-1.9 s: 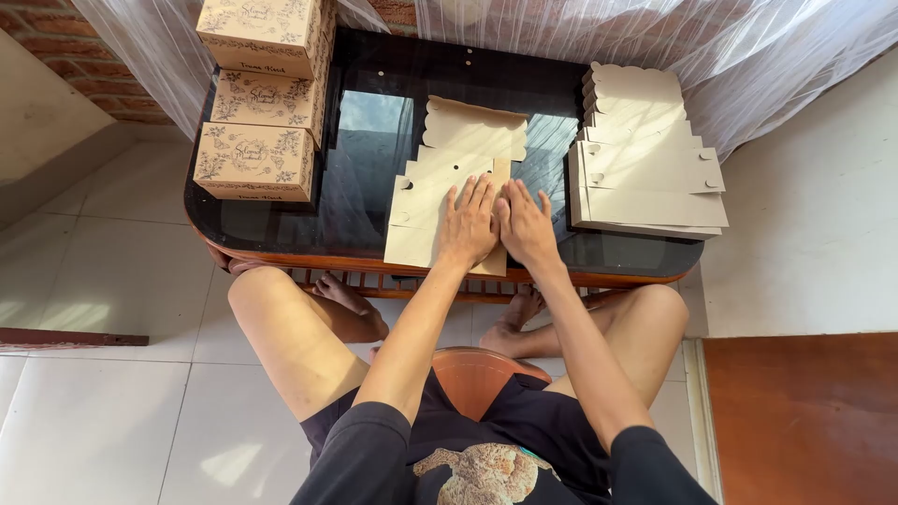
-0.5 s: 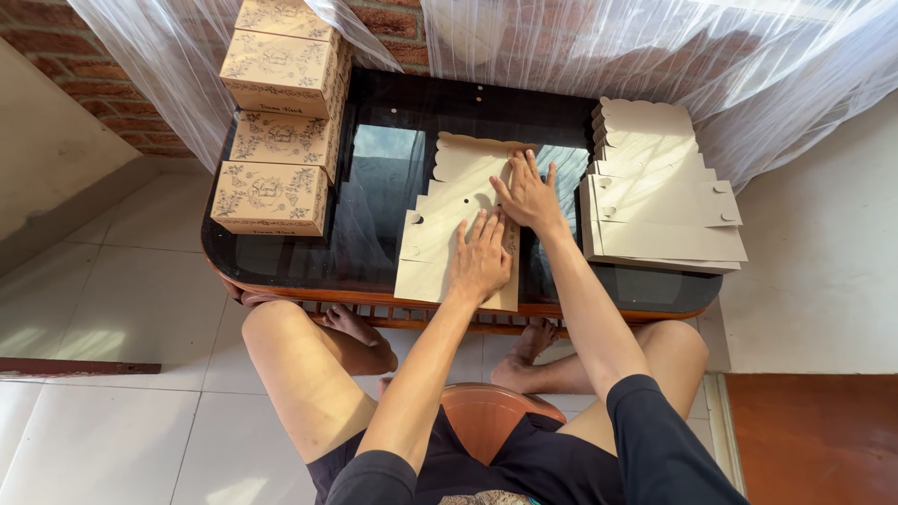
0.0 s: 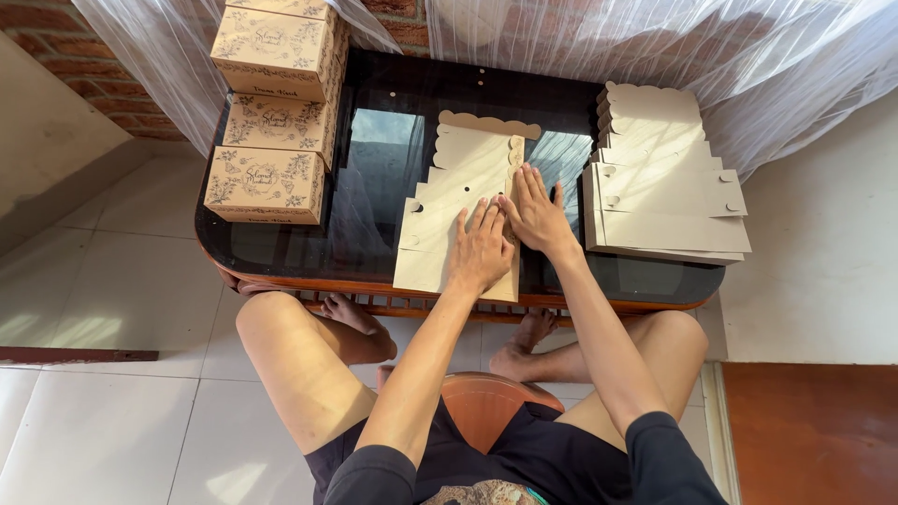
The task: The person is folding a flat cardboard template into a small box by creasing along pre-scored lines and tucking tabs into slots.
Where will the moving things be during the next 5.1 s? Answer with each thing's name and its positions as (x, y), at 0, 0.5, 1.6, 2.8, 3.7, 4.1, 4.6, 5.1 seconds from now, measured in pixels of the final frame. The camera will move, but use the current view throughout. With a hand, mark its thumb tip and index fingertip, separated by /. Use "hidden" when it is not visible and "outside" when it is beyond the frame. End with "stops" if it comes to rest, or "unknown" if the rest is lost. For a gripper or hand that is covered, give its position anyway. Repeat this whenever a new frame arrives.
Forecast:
left hand: (503, 243)/(503, 210) (503, 246)/(504, 208) (504, 244)/(505, 207) (451, 206)/(450, 188) (457, 205)/(460, 193) (460, 208)/(463, 195) (437, 217)/(445, 206) (423, 244)/(405, 212)
right hand: (498, 198)/(517, 174) (518, 169)/(527, 165) (516, 155)/(523, 130) (445, 304)/(450, 277) (486, 194)/(521, 172) (463, 255)/(476, 222) stops

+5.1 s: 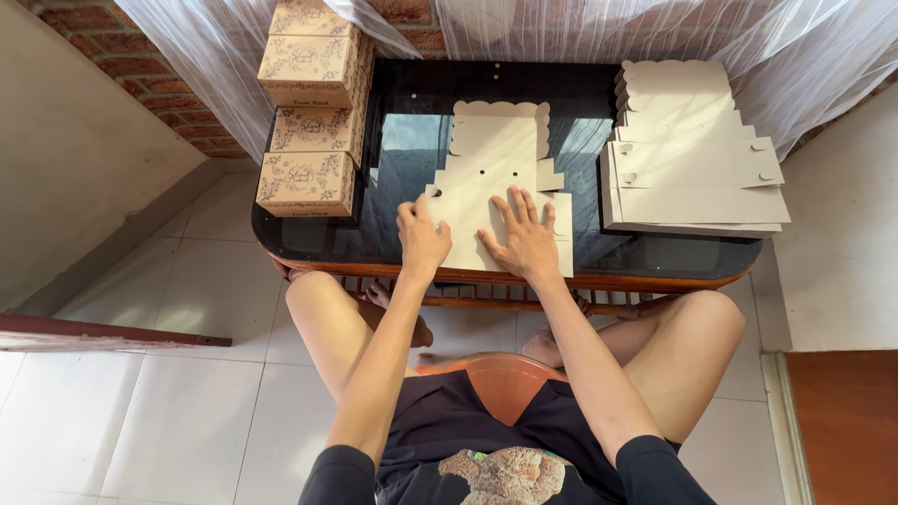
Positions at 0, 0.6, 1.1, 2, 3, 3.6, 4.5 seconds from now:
left hand: (442, 227)/(425, 199) (435, 215)/(419, 217) (461, 232)/(466, 220) (478, 231)/(466, 183) (468, 244)/(462, 216) (472, 253)/(461, 231) (458, 203)/(430, 190)
right hand: (477, 230)/(492, 200) (476, 227)/(491, 198) (489, 216)/(492, 197) (487, 226)/(490, 202) (476, 223)/(485, 197) stops

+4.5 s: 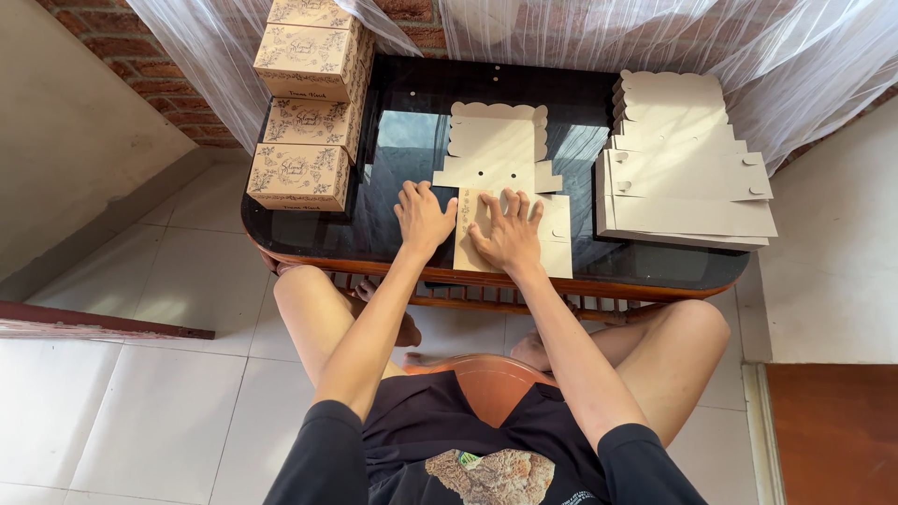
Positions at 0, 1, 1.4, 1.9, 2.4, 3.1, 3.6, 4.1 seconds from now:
left hand: (455, 202)/(427, 188) (466, 204)/(467, 193) (468, 206)/(466, 191) (459, 177)/(445, 156) (465, 180)/(472, 149) (465, 151)/(465, 134) (471, 153)/(465, 131) (480, 159)/(466, 134)

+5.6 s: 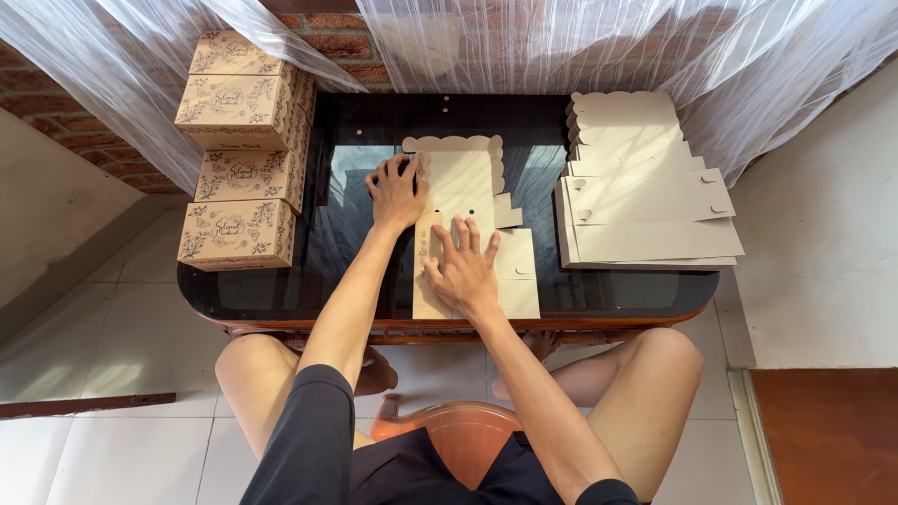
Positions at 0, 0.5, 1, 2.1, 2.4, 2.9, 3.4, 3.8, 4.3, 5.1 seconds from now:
left hand: (422, 179)/(416, 160) (423, 179)/(420, 159) (421, 172)/(419, 159) (420, 189)/(419, 183) (423, 191)/(419, 178) (425, 194)/(421, 163) (419, 177)/(422, 157) (421, 180)/(421, 161) (419, 179)/(407, 176) (424, 181)/(420, 147)

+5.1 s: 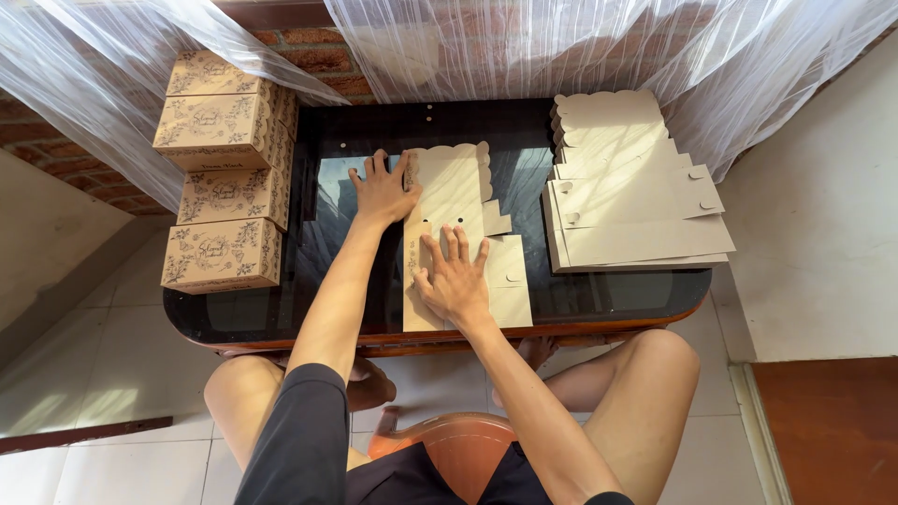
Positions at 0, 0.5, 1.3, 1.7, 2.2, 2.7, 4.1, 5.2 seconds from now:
left hand: (411, 191)/(405, 157) (413, 199)/(406, 171) (428, 338)/(408, 307) (480, 338)/(476, 307) (464, 271)/(454, 241) (451, 238)/(426, 204) (437, 262)/(426, 247) (436, 277)/(436, 242)
right hand: (423, 275)/(423, 239) (423, 276)/(424, 239) (431, 265)/(436, 230) (512, 242)/(496, 218) (500, 240)/(488, 218) (490, 242)/(481, 219) (453, 288)/(453, 269) (435, 311)/(442, 275)

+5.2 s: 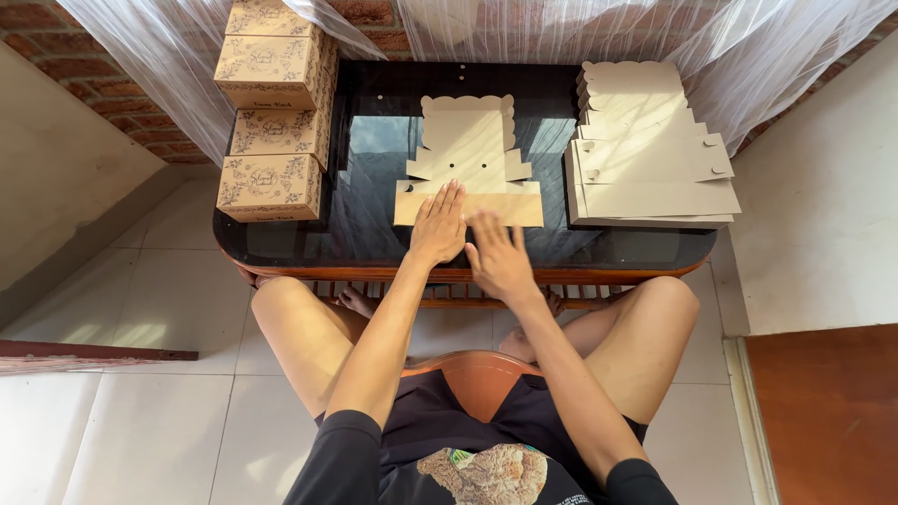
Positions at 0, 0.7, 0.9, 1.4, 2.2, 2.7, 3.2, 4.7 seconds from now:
left hand: (460, 221)/(462, 190) (473, 250)/(467, 218) (443, 252)/(428, 220) (436, 253)/(418, 219) (431, 213)/(408, 192) (460, 212)/(446, 183) (494, 203)/(478, 218) (492, 235)/(490, 208)
right hand: (462, 245)/(469, 216) (479, 245)/(502, 214) (481, 245)/(503, 214) (439, 248)/(458, 217) (505, 233)/(529, 205) (504, 233)/(534, 201) (536, 227)/(570, 196) (528, 226)/(541, 205)

